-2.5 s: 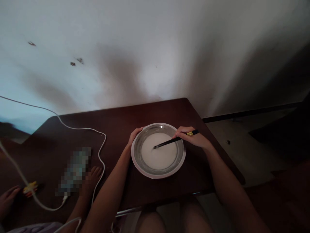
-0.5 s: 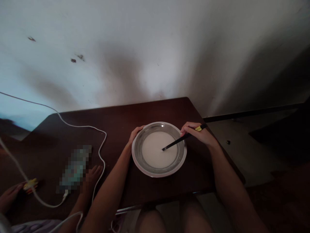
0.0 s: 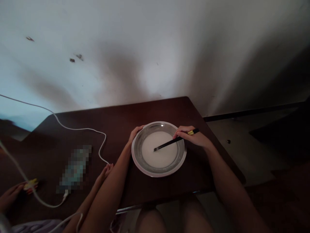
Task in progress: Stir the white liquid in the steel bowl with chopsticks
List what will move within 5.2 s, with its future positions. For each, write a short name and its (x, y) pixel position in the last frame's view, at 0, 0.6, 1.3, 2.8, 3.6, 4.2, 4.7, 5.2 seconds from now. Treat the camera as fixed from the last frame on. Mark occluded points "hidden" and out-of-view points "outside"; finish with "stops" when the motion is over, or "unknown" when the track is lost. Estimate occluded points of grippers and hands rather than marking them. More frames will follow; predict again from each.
black chopsticks with yellow bands: (177, 140) (184, 137) (184, 135) (183, 136) (181, 138) (183, 134) (180, 139) (178, 137)

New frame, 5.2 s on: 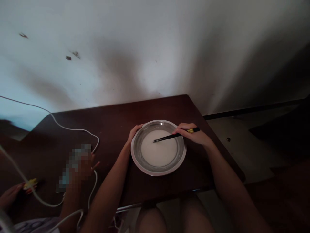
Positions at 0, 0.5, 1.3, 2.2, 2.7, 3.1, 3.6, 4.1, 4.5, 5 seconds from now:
black chopsticks with yellow bands: (177, 135) (183, 135) (179, 138) (182, 134) (180, 137) (177, 137) (182, 134) (177, 136) (177, 135) (184, 133)

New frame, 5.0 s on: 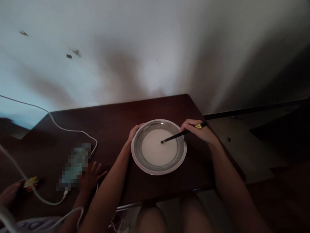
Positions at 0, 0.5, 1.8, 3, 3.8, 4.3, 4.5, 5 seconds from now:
black chopsticks with yellow bands: (184, 133) (178, 137) (185, 132) (179, 137) (177, 137) (180, 133) (179, 138) (179, 133)

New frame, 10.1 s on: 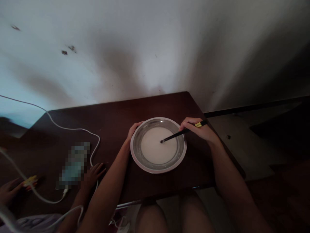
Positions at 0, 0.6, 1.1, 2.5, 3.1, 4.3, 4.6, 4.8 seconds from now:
black chopsticks with yellow bands: (184, 131) (178, 132) (182, 133) (182, 132) (176, 135) (178, 133) (175, 136) (182, 133)

